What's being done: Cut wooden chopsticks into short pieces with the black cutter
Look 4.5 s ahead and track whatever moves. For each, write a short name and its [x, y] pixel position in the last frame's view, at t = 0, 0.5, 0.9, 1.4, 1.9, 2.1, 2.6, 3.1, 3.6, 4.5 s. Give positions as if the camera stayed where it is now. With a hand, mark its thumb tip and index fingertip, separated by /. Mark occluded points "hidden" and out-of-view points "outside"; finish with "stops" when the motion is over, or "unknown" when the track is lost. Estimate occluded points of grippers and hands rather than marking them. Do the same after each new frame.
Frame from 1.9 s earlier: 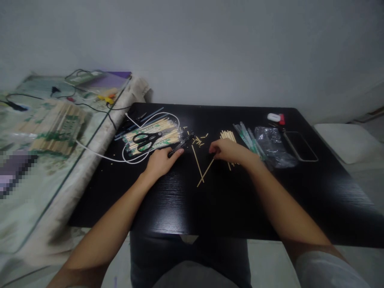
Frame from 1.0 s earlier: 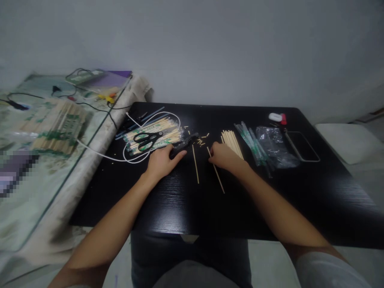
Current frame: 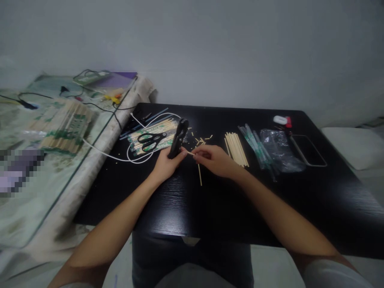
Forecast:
black cutter: [178, 139] [186, 146] [186, 147] stops
wooden chopstick: [207, 162] [214, 152] [214, 152] [214, 152] [214, 153] [214, 153] [213, 152] [213, 153] [213, 153] hidden
right hand: [194, 157]/[191, 157] [199, 144]/[196, 146] [199, 145]/[198, 150] [199, 145]/[198, 149] [199, 144]/[198, 149] [199, 144]/[197, 147] [199, 145]/[196, 148] [199, 145]/[198, 150] [199, 144]/[198, 150] [198, 146]/[203, 157]

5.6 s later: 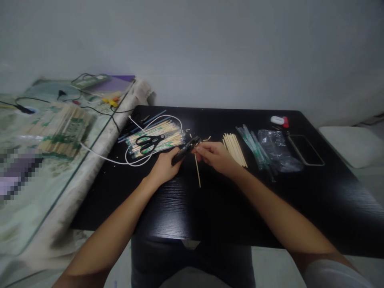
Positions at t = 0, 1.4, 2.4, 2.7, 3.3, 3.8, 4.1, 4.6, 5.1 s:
left hand: [182, 158]/[183, 159] [184, 157]/[183, 156] [181, 158]/[182, 160] [181, 160]/[181, 163] [181, 160]/[181, 164] [174, 159]/[174, 157] [175, 161]/[174, 157] [178, 160]/[176, 152] [179, 161]/[179, 150]
right hand: [194, 147]/[192, 154] [195, 149]/[195, 150] [195, 148]/[195, 153] [194, 148]/[195, 154] [195, 148]/[194, 154] [195, 147]/[196, 152] [195, 153]/[190, 148] [194, 155]/[195, 154] [199, 153]/[200, 154]

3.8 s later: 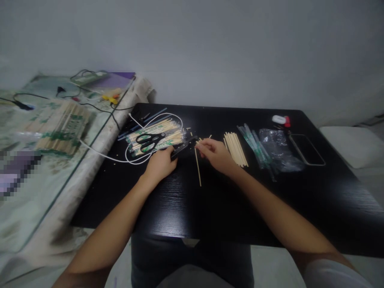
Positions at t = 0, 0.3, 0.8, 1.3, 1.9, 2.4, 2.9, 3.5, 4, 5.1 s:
wooden chopstick: [212, 154] [212, 158] [213, 158] [214, 158] [213, 158] [214, 151] [212, 156] [214, 160] stops
left hand: [175, 157]/[175, 156] [175, 159]/[174, 156] [179, 158]/[176, 151] [179, 160]/[179, 149] [178, 157]/[174, 148] [175, 152]/[169, 145] [181, 151]/[178, 149] [181, 154]/[179, 150] stops
right hand: [196, 145]/[197, 150] [196, 151]/[191, 147] [195, 153]/[195, 152] [200, 151]/[200, 153] [200, 153]/[192, 149] [200, 142]/[201, 137] [202, 141]/[200, 145] [200, 144]/[201, 150] stops

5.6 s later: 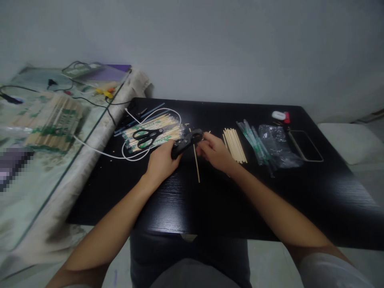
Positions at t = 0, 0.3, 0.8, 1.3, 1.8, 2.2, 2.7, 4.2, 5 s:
black cutter: [185, 143] [185, 143] [185, 143] [185, 144] [185, 144] [177, 139] [183, 142] [167, 131] [181, 140]
wooden chopstick: [214, 158] [214, 157] [214, 156] [214, 158] [215, 160] [215, 161] [198, 146] [176, 148] [185, 161]
wooden chopstick: [197, 163] [197, 163] [197, 163] [197, 163] [197, 163] [197, 163] [197, 163] [196, 165] [192, 154]
left hand: [180, 151]/[177, 150] [181, 151]/[177, 148] [180, 150]/[177, 146] [180, 151]/[177, 147] [180, 151]/[176, 147] [179, 145]/[174, 147] [189, 154]/[183, 161] [181, 144]/[177, 151] [190, 157]/[185, 161]
right hand: [197, 142]/[199, 146] [196, 142]/[197, 144] [195, 142]/[197, 142] [195, 143]/[197, 144] [194, 143]/[197, 145] [199, 139]/[196, 135] [197, 136]/[206, 136] [191, 157]/[189, 158] [193, 148]/[192, 141]

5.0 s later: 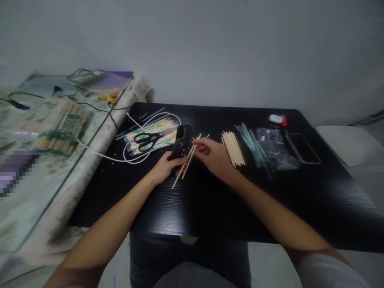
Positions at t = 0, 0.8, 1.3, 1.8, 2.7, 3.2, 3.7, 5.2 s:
black cutter: [181, 143] [167, 147] [164, 146] [166, 144] [169, 143] [160, 148] [168, 134] [173, 152]
wooden chopstick: [184, 164] [183, 152] [182, 154] [182, 156] [182, 157] [179, 157] [182, 156] [183, 162]
wooden chopstick: [191, 157] [185, 153] [184, 155] [184, 156] [184, 157] [181, 157] [185, 158] [185, 163]
left hand: [189, 159]/[185, 164] [186, 155]/[176, 156] [186, 154]/[179, 149] [187, 153]/[181, 154] [187, 154]/[182, 155] [163, 159]/[160, 153] [182, 150]/[175, 146] [161, 164]/[160, 146]
right hand: [193, 151]/[191, 144] [182, 165]/[182, 164] [182, 167]/[179, 169] [181, 167]/[181, 168] [181, 162]/[180, 167] [180, 165]/[177, 167] [180, 163]/[177, 165] [180, 157]/[176, 160]

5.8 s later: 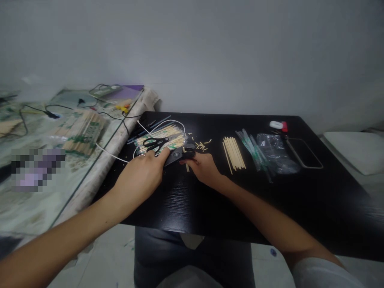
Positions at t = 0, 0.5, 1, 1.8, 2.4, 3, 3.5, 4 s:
black cutter: [178, 154] [172, 147] [186, 147] [188, 150] [187, 153] [188, 157] [191, 157] [187, 149]
wooden chopstick: [187, 164] [188, 156] [207, 160] [212, 158] [206, 159] [207, 164] [211, 172] [216, 164]
wooden chopstick: [188, 164] [193, 160] [215, 172] stops
left hand: [154, 164]/[162, 157] [156, 156]/[157, 146] [189, 151]/[184, 153] [188, 155]/[187, 156] [187, 157]/[188, 157] [189, 160]/[188, 163] [193, 163]/[190, 165] [188, 155]/[181, 163]
right hand: [184, 159]/[180, 162] [187, 156]/[184, 155] [204, 165]/[207, 162] [197, 147]/[196, 153] [195, 149]/[196, 157] [196, 157]/[194, 142] [198, 159]/[193, 146] [202, 151]/[198, 134]

